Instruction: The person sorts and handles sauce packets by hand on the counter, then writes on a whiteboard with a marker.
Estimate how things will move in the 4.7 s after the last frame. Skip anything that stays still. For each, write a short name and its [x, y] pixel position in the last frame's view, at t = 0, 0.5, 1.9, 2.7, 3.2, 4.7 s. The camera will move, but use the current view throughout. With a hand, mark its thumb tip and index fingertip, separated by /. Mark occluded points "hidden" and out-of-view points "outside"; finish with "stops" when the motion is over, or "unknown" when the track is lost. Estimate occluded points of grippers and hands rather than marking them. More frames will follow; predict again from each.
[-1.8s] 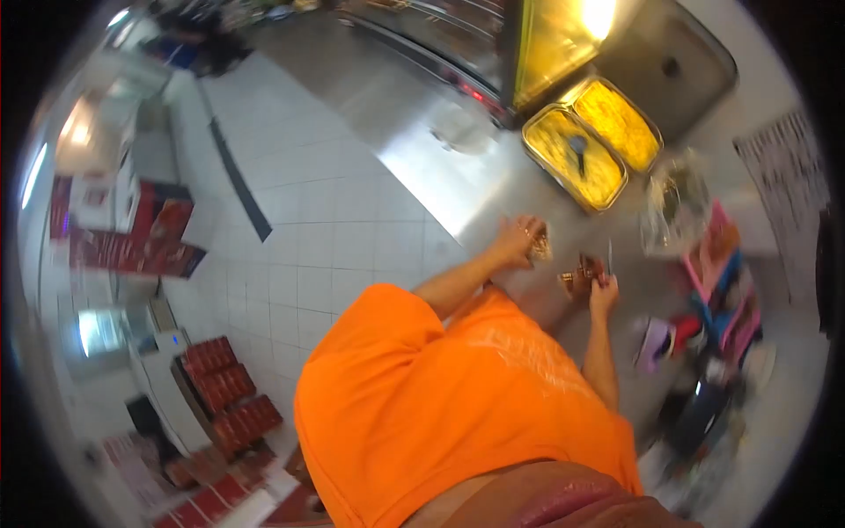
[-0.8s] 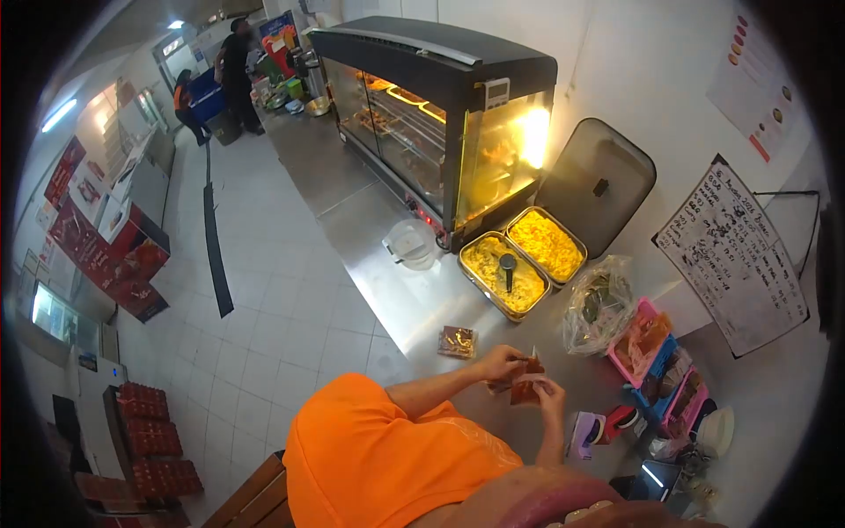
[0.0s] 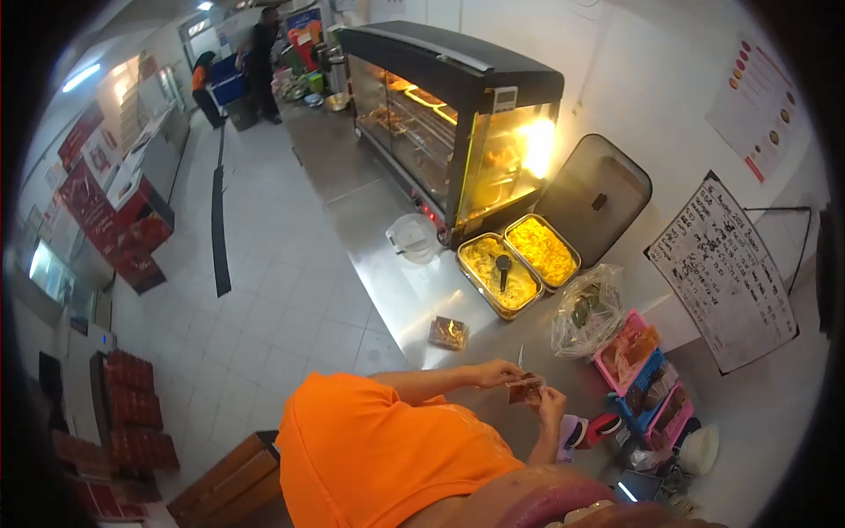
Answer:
stack of brown sauce packets: [448, 333] [448, 333] [460, 327] [451, 318] [452, 327] [677, 419]
brown sauce packet: [523, 389] [516, 380] [455, 329] hidden hidden hidden
brown sauce packet: [496, 388] [483, 374] [483, 363] [477, 351] [450, 337] hidden
left hand: [519, 382]/[530, 377] [512, 392]/[524, 383] [447, 346]/[459, 309] [474, 358]/[484, 355] [447, 333]/[447, 313] [466, 434]/[463, 419]
right hand: [542, 385]/[539, 386] [542, 377]/[545, 369] [492, 369]/[495, 365] [487, 359]/[489, 360] [463, 333]/[471, 337] [676, 426]/[683, 412]

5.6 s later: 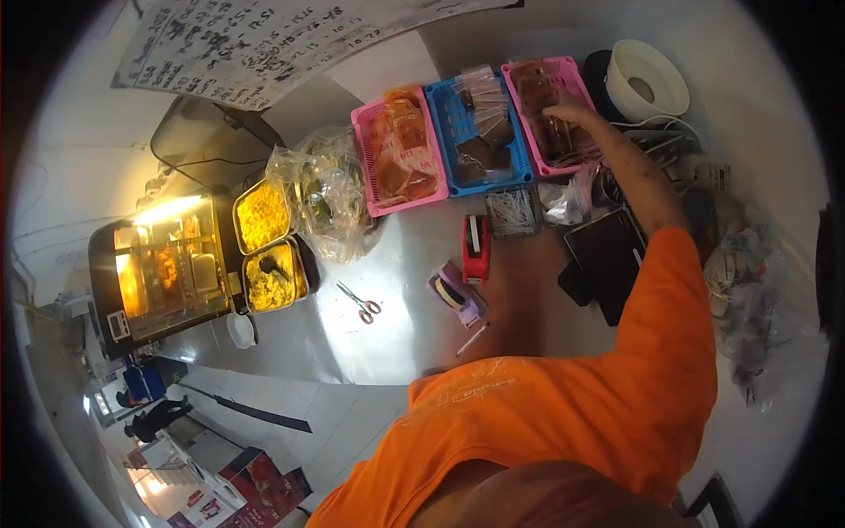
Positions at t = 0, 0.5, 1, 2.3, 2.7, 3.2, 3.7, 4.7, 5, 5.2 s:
white marker: hidden hidden hidden hidden hidden [526, 345] [364, 377] [406, 258] [231, 299] [215, 287]
black marker cap: hidden hidden hidden hidden hidden [475, 364] [355, 396] [237, 177] [239, 263] [248, 278]
whiteboard: [271, 40] [271, 40] [271, 40] [271, 40] [271, 40] [271, 40] [271, 40] [254, 52] [213, 136] [204, 131]
left hand: [416, 381]/[407, 375] [398, 401]/[393, 395] [368, 450]/[370, 444] [303, 396]/[308, 390] [312, 344]/[316, 338] [478, 369]/[476, 354] [346, 395]/[358, 404] [234, 166]/[255, 155] [227, 247]/[249, 229] [237, 262]/[264, 255]
right hand: [548, 115]/[545, 86] [484, 349]/[490, 349] [493, 410]/[500, 407] [643, 182]/[642, 174] [623, 161]/[632, 157] [556, 318]/[533, 350] [365, 341]/[366, 378] [379, 257]/[396, 237] [233, 319]/[214, 296] [217, 314]/[203, 277]

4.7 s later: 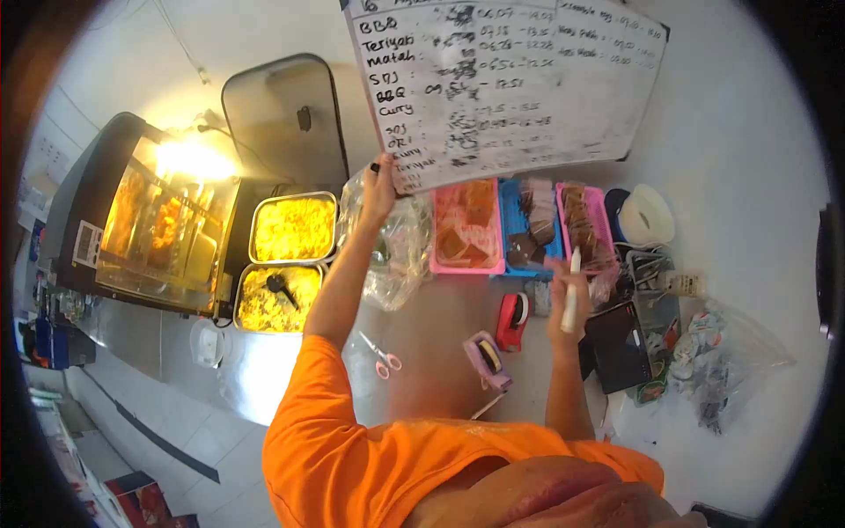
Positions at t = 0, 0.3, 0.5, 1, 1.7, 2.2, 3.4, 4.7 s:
white marker: [572, 290] [502, 265] [500, 242] [491, 293] [461, 322] [595, 241] [553, 228] [554, 216]
black marker cap: [374, 168] [400, 246] [418, 266] [429, 281] [428, 293] [423, 294] [423, 305] [418, 300]
whiteboard: [508, 86] [518, 124] [527, 116] [535, 121] [539, 124] [529, 133] [531, 139] [533, 130]
left hand: [387, 154]/[401, 158] [410, 222]/[434, 218] [434, 242]/[454, 249] [449, 256]/[457, 249] [452, 271]/[460, 262] [441, 272]/[453, 268] [441, 280]/[454, 279] [435, 278]/[450, 278]
right hand: [550, 286]/[559, 276] [428, 297]/[478, 253] [424, 283]/[475, 227] [417, 337]/[451, 282] [407, 372]/[424, 318] [577, 209]/[562, 217] [510, 180]/[521, 212] [521, 170]/[523, 200]

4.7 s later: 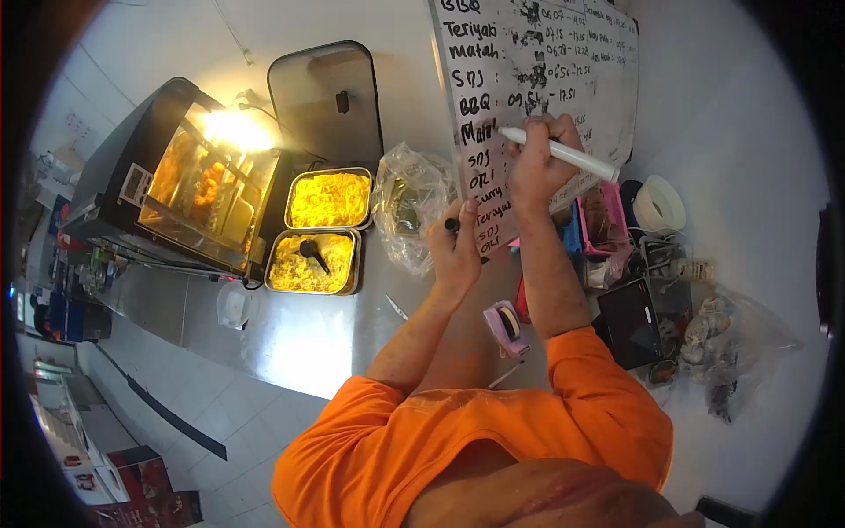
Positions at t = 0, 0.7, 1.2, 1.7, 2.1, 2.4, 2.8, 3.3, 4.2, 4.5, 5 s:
white marker: [558, 152] [610, 158] [648, 171] [637, 205] [552, 321] [509, 340] [574, 264] [477, 251] [461, 280] [475, 278] [557, 233]
black marker cap: [452, 224] [442, 220] [390, 186] [379, 174] [393, 179] [399, 176] [387, 157] [404, 176] [410, 190] [411, 185] [401, 171]
whiteboard: [541, 95] [536, 101] [523, 103] [525, 113] [522, 138] [530, 142] [544, 130] [557, 139] [560, 155] [558, 151] [550, 130]
left hand: [467, 202]/[478, 211] [457, 197]/[471, 205] [408, 165]/[413, 173] [400, 156]/[406, 158] [411, 161]/[413, 170] [412, 158]/[415, 166] [398, 146]/[410, 152] [419, 162]/[436, 168] [430, 176]/[444, 183] [428, 173]/[442, 177] [415, 155]/[432, 168]
right hand: [532, 118]/[534, 139] [637, 146]/[622, 155] [649, 145]/[635, 147] [644, 179]/[627, 175] [535, 298]/[534, 286] [503, 338]/[494, 321] [573, 271]/[595, 230] [477, 259]/[505, 204] [458, 281]/[477, 228] [469, 281]/[475, 231] [552, 225]/[576, 186]

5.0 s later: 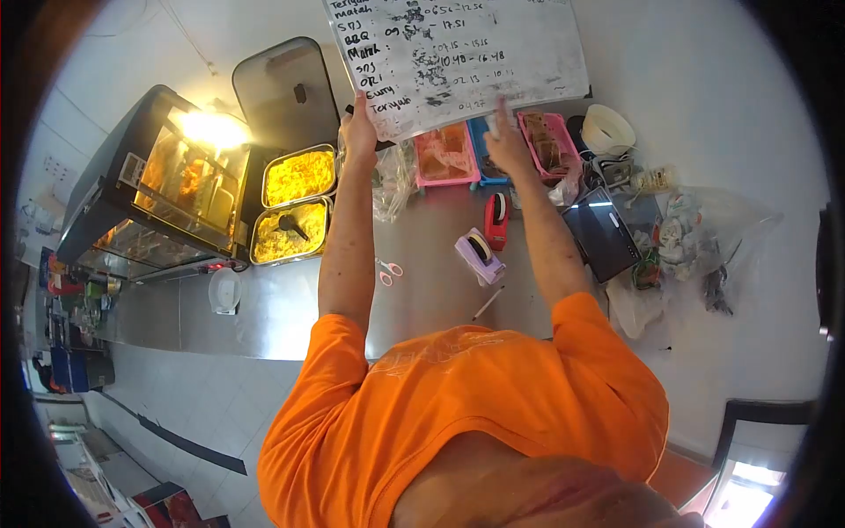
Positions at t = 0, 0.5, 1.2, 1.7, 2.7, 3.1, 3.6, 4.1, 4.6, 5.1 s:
white marker: [491, 139] [385, 188] [531, 186] [480, 141] [473, 136] [477, 134] [483, 135] [495, 132] [515, 130] [507, 145]
black marker cap: [350, 110] [353, 114] [365, 115] [368, 117] [374, 117] [377, 118] [378, 117] [376, 117] [373, 117] [360, 118]
whiteboard: [459, 55] [467, 57] [465, 83] [464, 67] [467, 70] [466, 66] [465, 64] [462, 64] [461, 62] [436, 54]
left hand: [358, 93]/[374, 106] [365, 97]/[379, 107] [378, 99]/[385, 108] [380, 98]/[394, 109] [384, 96]/[393, 110] [387, 95]/[399, 110] [388, 95]/[393, 109] [386, 95]/[398, 109] [381, 98]/[394, 110] [377, 96]/[380, 109]
right hand: [486, 133]/[497, 96] [384, 188]/[382, 145] [542, 164]/[512, 154] [445, 125]/[447, 126] [449, 115]/[458, 133] [455, 114]/[462, 133] [464, 115]/[467, 133] [479, 115]/[481, 130] [506, 110]/[500, 119] [498, 121]/[484, 127]

